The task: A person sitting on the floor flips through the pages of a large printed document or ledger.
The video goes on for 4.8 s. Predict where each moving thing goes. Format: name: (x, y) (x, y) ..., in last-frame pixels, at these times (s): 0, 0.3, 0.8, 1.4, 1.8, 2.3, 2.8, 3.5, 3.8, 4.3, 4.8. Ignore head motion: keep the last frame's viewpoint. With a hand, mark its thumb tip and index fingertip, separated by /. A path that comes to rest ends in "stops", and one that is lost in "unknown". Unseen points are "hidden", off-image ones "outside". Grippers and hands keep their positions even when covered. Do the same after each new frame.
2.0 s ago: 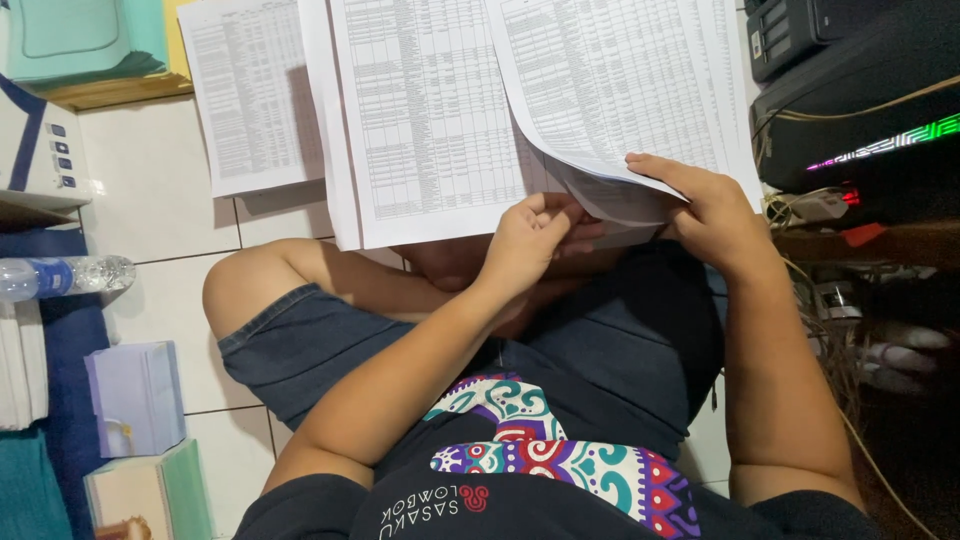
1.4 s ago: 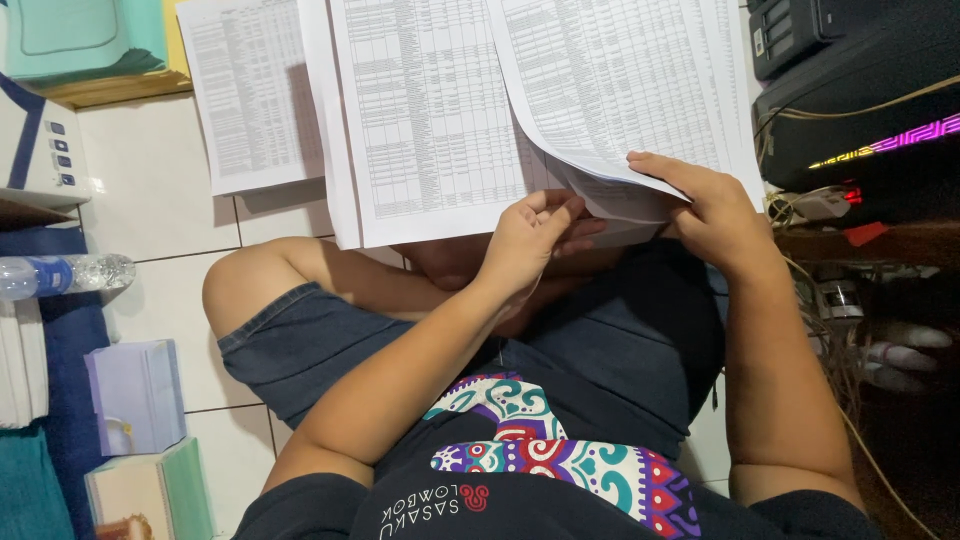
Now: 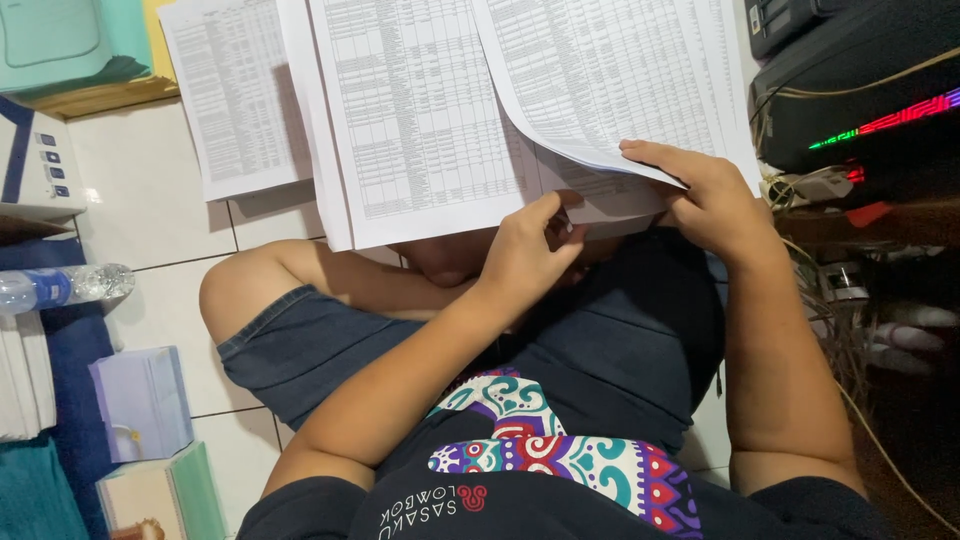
sheaf of printed pages: (600, 72) (601, 73) (605, 75) (594, 25) (380, 65) (383, 89) (384, 87) (390, 87) (392, 89) stops
left hand: (585, 228)/(573, 216) (572, 226)/(570, 206) (562, 228)/(564, 226) (431, 193)/(418, 175) (396, 250)/(379, 217) (378, 248)/(379, 241) (388, 258)/(378, 236) (385, 257)/(377, 241) (386, 257)/(380, 241) (354, 261)/(342, 217) (344, 267)/(343, 211)
right hand: (654, 175)/(624, 154) (655, 176)/(623, 153) (655, 177)/(622, 153) (694, 145)/(690, 141) (439, 161)/(405, 137) (428, 199)/(402, 181) (433, 206)/(405, 188) (443, 208)/(411, 186) stops

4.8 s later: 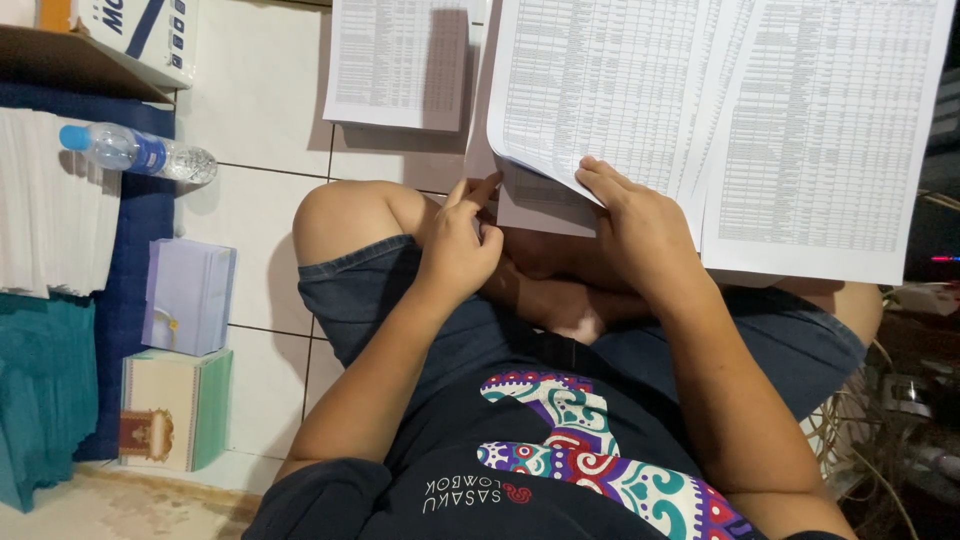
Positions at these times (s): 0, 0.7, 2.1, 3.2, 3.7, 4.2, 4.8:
sheaf of printed pages: (603, 83) (603, 83) (837, 121) (621, 71) outside (836, 124) (827, 123)
left hand: (484, 233)/(500, 179) (501, 217)/(504, 216) (739, 254)/(740, 248) (548, 208)/(545, 212) (743, 259)/(741, 239) (736, 293)/(752, 260) (698, 228)/(689, 236)
right hand: (605, 209)/(578, 176) (605, 211)/(579, 177) (824, 270)/(797, 210) (577, 215)/(588, 169) outside (840, 245)/(808, 211) (832, 255)/(797, 214)

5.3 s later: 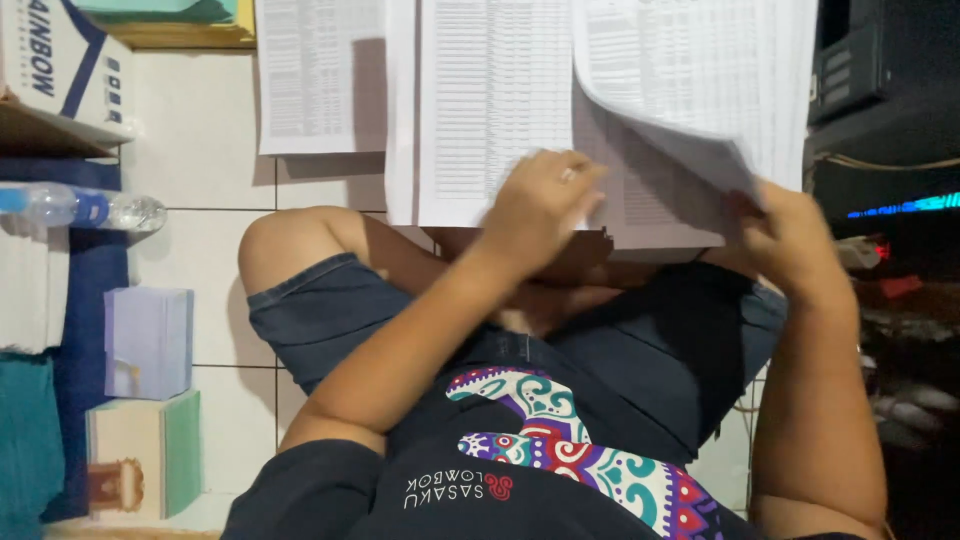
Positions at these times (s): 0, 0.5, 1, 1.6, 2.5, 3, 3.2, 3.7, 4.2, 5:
sheaf of printed pages: (690, 67) (497, 61) (514, 47) (689, 105) (687, 100) (703, 55) (552, 51) (500, 81) (773, 60) (688, 98)
left hand: (590, 194)/(595, 179) (459, 221)/(443, 220) (505, 148)/(510, 137) (632, 227)/(629, 234) (616, 219)/(616, 231) (514, 207)/(497, 184) (466, 232)/(462, 198) (451, 211)/(448, 213) (616, 225)/(616, 222) (617, 233)/(629, 221)
right hand: (727, 226)/(728, 184) (520, 176)/(503, 146) (576, 140)/(560, 126) (711, 213)/(696, 175) (712, 234)/(670, 192) (717, 181)/(715, 157) (583, 143)/(555, 112) (499, 214)/(489, 172) (793, 98)/(803, 105) (719, 227)/(682, 189)

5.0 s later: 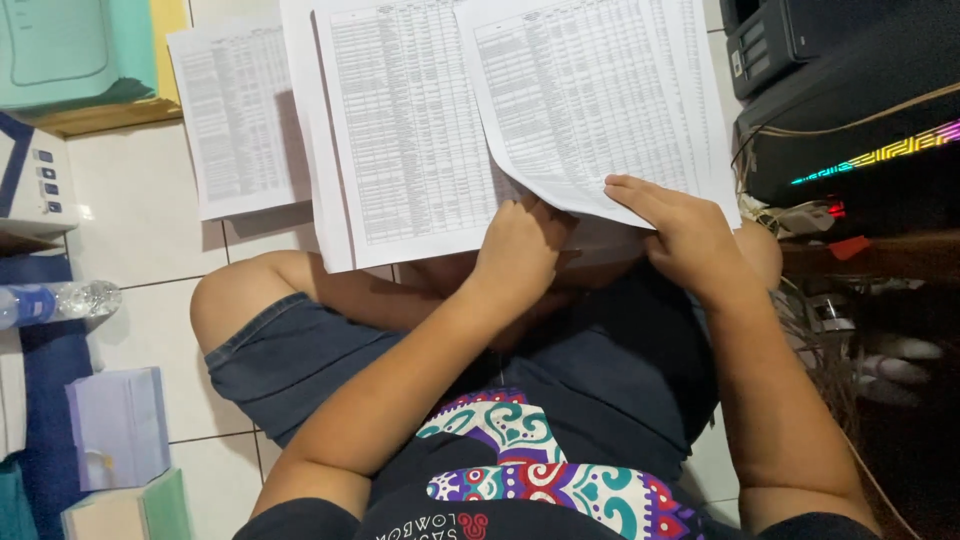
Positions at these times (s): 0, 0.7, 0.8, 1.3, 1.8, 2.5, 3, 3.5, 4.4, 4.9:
sheaf of printed pages: (594, 102) (583, 98) (583, 100) (392, 92) (390, 109) (600, 110) (605, 79) (402, 110) (778, 50) (603, 94)
left hand: (553, 245)/(560, 232) (586, 218)/(570, 228) (569, 222)/(561, 225) (403, 265)/(390, 244) (395, 222)/(384, 196) (558, 231)/(570, 233) (498, 225)/(496, 199) (404, 257)/(398, 248) (573, 235)/(565, 213) (570, 237)/(573, 241)
right hand: (653, 222)/(609, 191) (630, 237)/(606, 191) (656, 238)/(615, 183) (451, 188)/(417, 154) (448, 198)/(437, 183) (648, 214)/(619, 187) (692, 179)/(701, 192) (445, 203)/(416, 191) (728, 88)/(741, 56) (665, 205)/(619, 181)

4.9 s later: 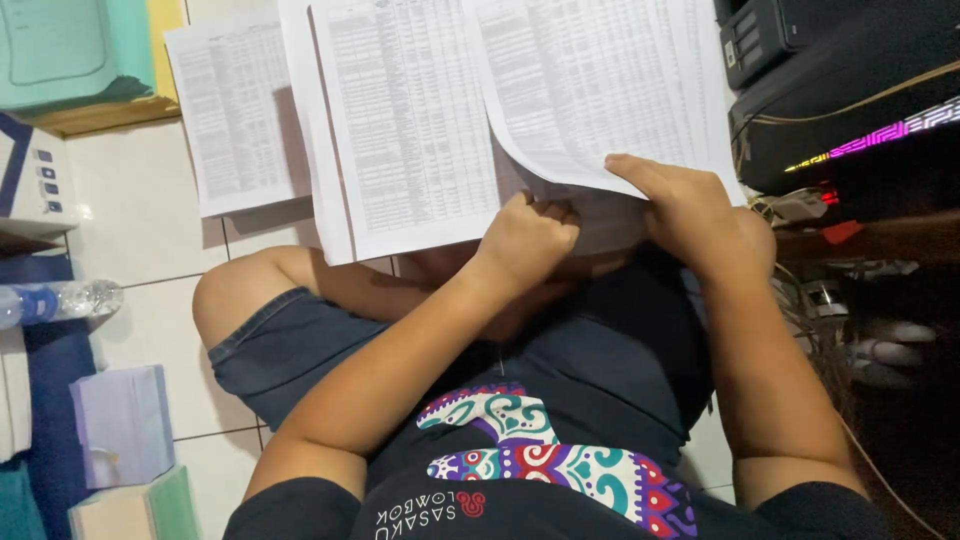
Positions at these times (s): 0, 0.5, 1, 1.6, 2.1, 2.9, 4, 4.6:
sheaf of printed pages: (597, 83) (597, 94) (586, 86) (413, 78) (399, 98) (598, 97) stops
left hand: (567, 224)/(570, 228) (563, 215)/(561, 222) (570, 218)/(562, 232) (412, 254)/(400, 230) (385, 232)/(381, 225) (562, 228)/(562, 219) (591, 249)/(581, 229) (585, 257)/(586, 235)
right hand: (658, 191)/(614, 167) (654, 207)/(610, 186) (642, 224)/(602, 186) (459, 162)/(426, 134) (452, 221)/(424, 194) (634, 201)/(610, 171) (639, 206)/(614, 176) (639, 205)/(617, 177)

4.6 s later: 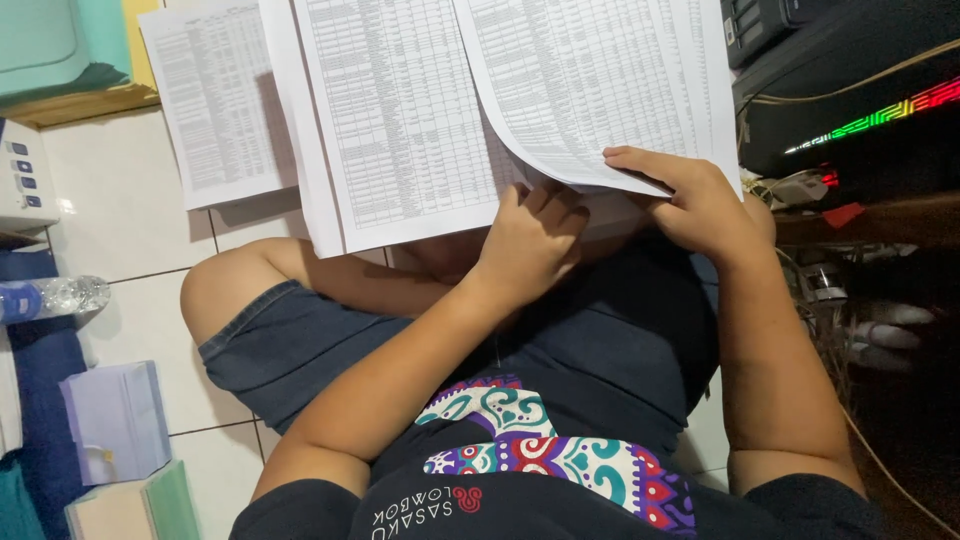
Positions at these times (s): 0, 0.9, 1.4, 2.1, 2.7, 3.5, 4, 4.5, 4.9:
sheaf of printed pages: (588, 75) (589, 81) (589, 80) (587, 83) (475, 29) (509, 36) (610, 74) (593, 58) (461, 22)
left hand: (579, 244)/(579, 221) (579, 236)/(579, 211) (574, 226)/(566, 214) (575, 210)/(560, 212) (401, 244)/(378, 217) (474, 188)/(477, 172) (575, 187)/(589, 186) (548, 189)/(551, 200) (407, 242)/(386, 217)
right hand: (634, 188)/(611, 160) (625, 187)/(612, 160) (632, 190)/(612, 162) (618, 195)/(599, 165) (555, 139)/(504, 89) (560, 69)/(556, 79) (663, 171)/(622, 137) (667, 206)/(620, 148) (528, 102)/(488, 58)

